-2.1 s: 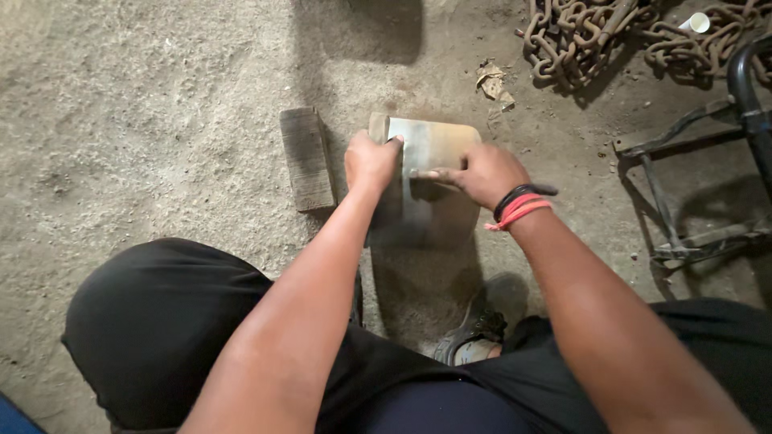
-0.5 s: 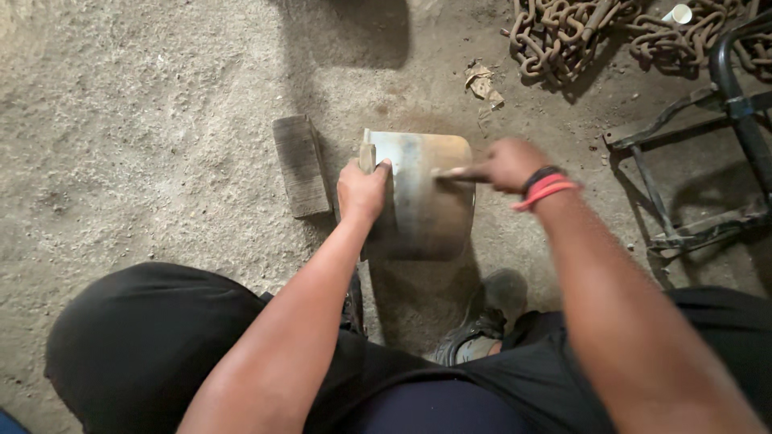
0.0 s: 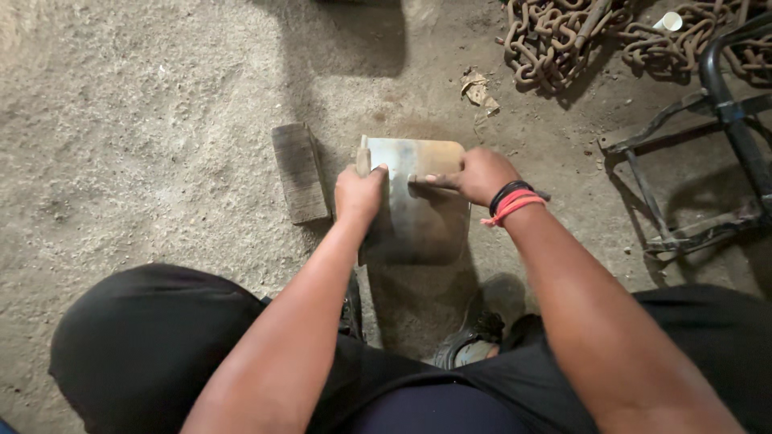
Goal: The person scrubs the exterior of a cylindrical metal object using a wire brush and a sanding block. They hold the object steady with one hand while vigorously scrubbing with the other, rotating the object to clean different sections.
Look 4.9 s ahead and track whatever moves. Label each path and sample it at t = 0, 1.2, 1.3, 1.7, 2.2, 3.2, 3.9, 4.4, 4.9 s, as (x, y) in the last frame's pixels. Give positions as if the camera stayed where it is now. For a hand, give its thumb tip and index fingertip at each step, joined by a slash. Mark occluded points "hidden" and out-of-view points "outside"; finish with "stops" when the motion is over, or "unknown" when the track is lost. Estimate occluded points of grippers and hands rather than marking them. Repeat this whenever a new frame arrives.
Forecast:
rusty metal cylinder: (415, 200) (407, 177) stops
long-handled wire brush: (480, 187) (517, 192) (517, 188) (467, 190) (472, 181) (511, 176) (487, 182) (473, 186) (479, 181)
small sanding block: (363, 162) (350, 148) (347, 147) (355, 154) stops
left hand: (384, 166)/(366, 173) (370, 146)/(366, 156) (369, 144)/(355, 157) (372, 150)/(355, 162) stops
right hand: (428, 183)/(460, 182) (468, 188)/(501, 190) (471, 186)/(505, 190) (420, 186)/(452, 185) (423, 174)/(463, 182) (451, 173)/(496, 179) (434, 178)/(476, 181) (419, 184)/(458, 188) (428, 178)/(465, 180)

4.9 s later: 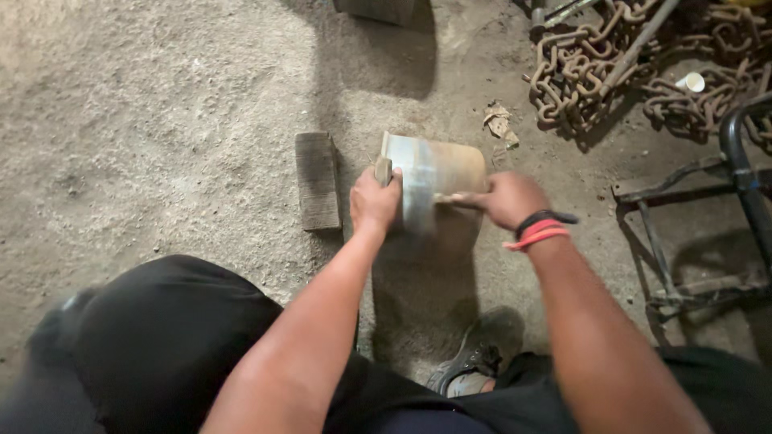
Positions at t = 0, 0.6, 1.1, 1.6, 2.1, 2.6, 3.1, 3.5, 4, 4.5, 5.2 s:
long-handled wire brush: (504, 207) (541, 205) (542, 205) (546, 201) (495, 201) (505, 230) (540, 212) (510, 209) (506, 203) (500, 208) (536, 202)
left hand: (398, 170)/(383, 177) (401, 169)/(387, 176) (407, 170)/(392, 174) (405, 169)/(391, 175) (405, 169)/(391, 174) (394, 169)/(386, 171) (401, 159)/(394, 162) (407, 165)/(393, 175) (406, 172)/(388, 177) stops
right hand: (455, 199)/(490, 204) (484, 194)/(525, 203) (489, 192)/(526, 204) (493, 183)/(534, 203) (451, 185)/(482, 195) (456, 228)/(488, 227) (495, 193)/(525, 208) (469, 191)/(496, 200) (462, 186)/(487, 198) (451, 199)/(487, 205) (484, 190)/(524, 200)

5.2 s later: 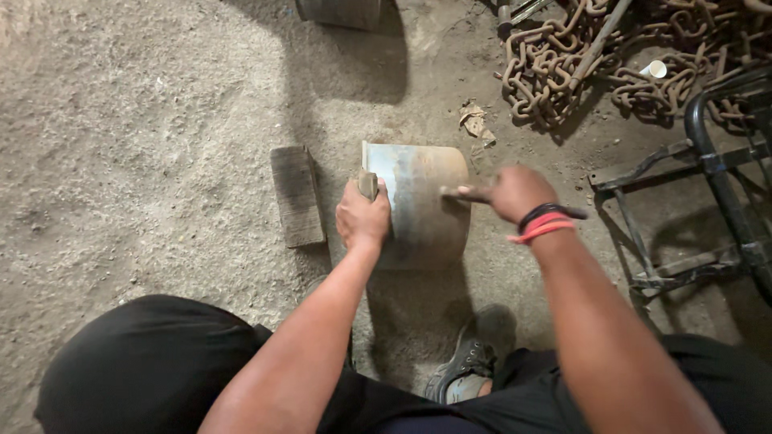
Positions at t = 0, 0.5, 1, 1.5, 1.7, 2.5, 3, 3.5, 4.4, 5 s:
long-handled wire brush: (511, 201) (484, 197) (483, 197) (493, 190) (488, 194) (492, 186) (483, 187) (513, 184) (483, 234) (512, 220)
small sanding block: (368, 186) (369, 186) (370, 187) (369, 189) (370, 185) (372, 190) (373, 190) (369, 188) (358, 164) (359, 154)
left hand: (382, 180)/(364, 188) (383, 180)/(368, 191) (382, 180)/(370, 189) (382, 181)/(367, 188) (384, 180)/(370, 188) (386, 184)/(369, 194) (387, 184)/(371, 193) (383, 183)/(368, 191) (382, 168)/(375, 175) (382, 161)/(377, 159)
right hand: (460, 193)/(500, 200) (436, 186)/(472, 193) (434, 193)/(471, 198) (447, 191)/(480, 195) (441, 190)/(479, 192) (442, 184)/(477, 189) (435, 187)/(466, 187) (460, 184)/(500, 189) (441, 224)/(471, 228) (468, 206)/(505, 220)

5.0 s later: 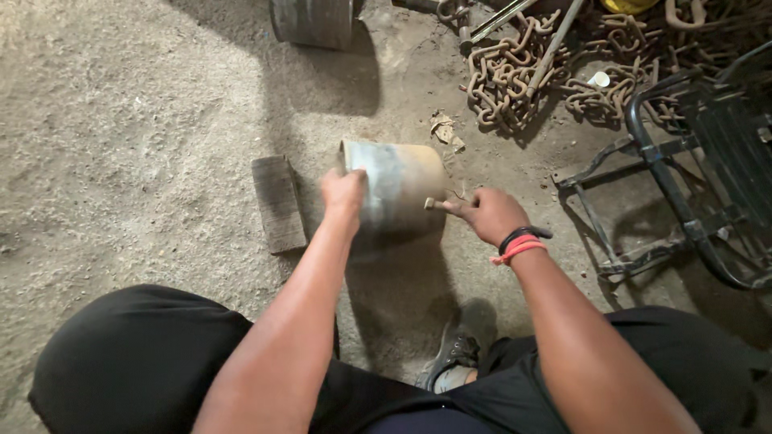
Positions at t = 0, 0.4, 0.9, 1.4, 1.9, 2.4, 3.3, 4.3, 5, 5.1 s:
rusty metal cylinder: (393, 201) (399, 202) (400, 203) (403, 200) (404, 202) (405, 203) (403, 199) (409, 198) stops
long-handled wire brush: (486, 218) (471, 217) (478, 212) (473, 207) (458, 212) (498, 207) (485, 216) hidden (488, 220) (488, 220)
small sanding block: (340, 166) (349, 172) (351, 174) (353, 170) (353, 173) (355, 172) (354, 174) (381, 155) (433, 193) (432, 193)
left hand: (363, 172)/(357, 171) (370, 174)/(364, 179) (370, 173)/(360, 179) (372, 170)/(361, 176) (372, 171)/(361, 178) (372, 170)/(361, 177) (370, 171)/(356, 180) (394, 158)/(379, 148) (377, 148)/(353, 133) (379, 157)/(351, 158)
right hand: (445, 208)/(480, 219) (428, 205)/(459, 211) (434, 206)/(466, 211) (426, 198)/(459, 201) (411, 204)/(448, 206) (452, 201)/(488, 205) (475, 208)/(492, 220) (417, 209)/(431, 173) stops

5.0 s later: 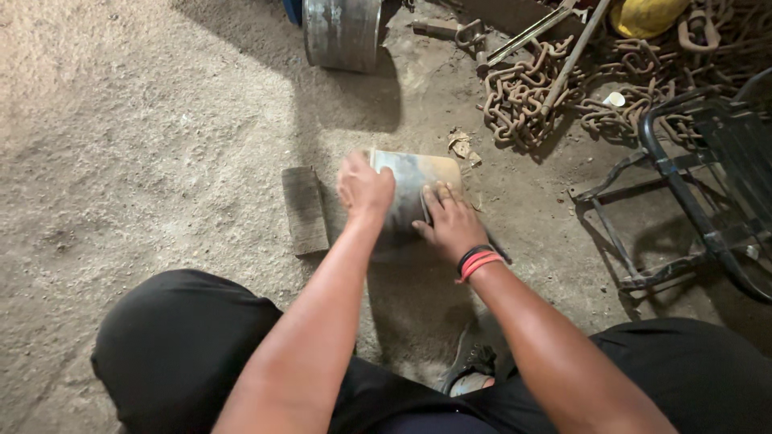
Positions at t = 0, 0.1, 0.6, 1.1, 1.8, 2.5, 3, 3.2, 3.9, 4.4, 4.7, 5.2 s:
rusty metal cylinder: (414, 207) (413, 208) (408, 217) (405, 218) (408, 218) (404, 218) stops
small sanding block: (434, 207) (433, 207) (446, 199) (457, 203) (403, 221) (442, 210) (421, 222) (410, 222) (442, 210) (423, 211) (438, 198) (442, 194)
left hand: (383, 165)/(362, 152) (385, 174)/(361, 176) (384, 189)/(371, 206) (386, 192)/(364, 206) (383, 191)/(366, 204) (370, 187)/(367, 203) (364, 187)/(366, 202) (365, 187)/(366, 205) (372, 190)/(369, 205) (373, 191)/(367, 205) (371, 189)/(365, 208) (368, 188)/(369, 201)
right hand: (417, 224)/(429, 187) (414, 222)/(429, 186) (425, 204)/(441, 179) (433, 204)/(447, 178) (398, 232)/(404, 204) (424, 213)/(440, 186) (405, 226)/(416, 197) (398, 232)/(403, 203) (425, 211)/(439, 189) (402, 213)/(410, 196) (418, 194)/(431, 176) (423, 187)/(435, 171)

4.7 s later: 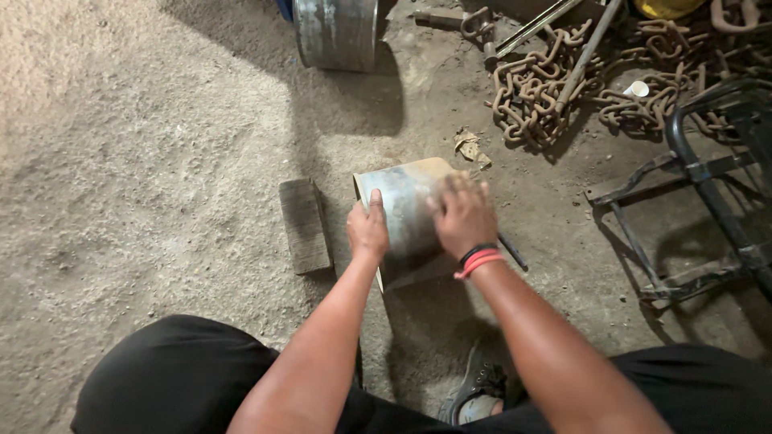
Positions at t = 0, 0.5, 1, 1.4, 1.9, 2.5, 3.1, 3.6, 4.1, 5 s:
small sanding block: (451, 201) (456, 196) (451, 199) (449, 199) (445, 202) (403, 228) (410, 224) (422, 218) (423, 218) (413, 221)
right hand: (429, 197)/(443, 176) (434, 189)/(447, 169) (429, 193)/(442, 171) (433, 190)/(444, 170) (419, 200)/(441, 179) (391, 243)/(394, 210) (394, 236)/(398, 210) (404, 226)/(410, 200) (404, 224)/(413, 198) (399, 231)/(402, 203)

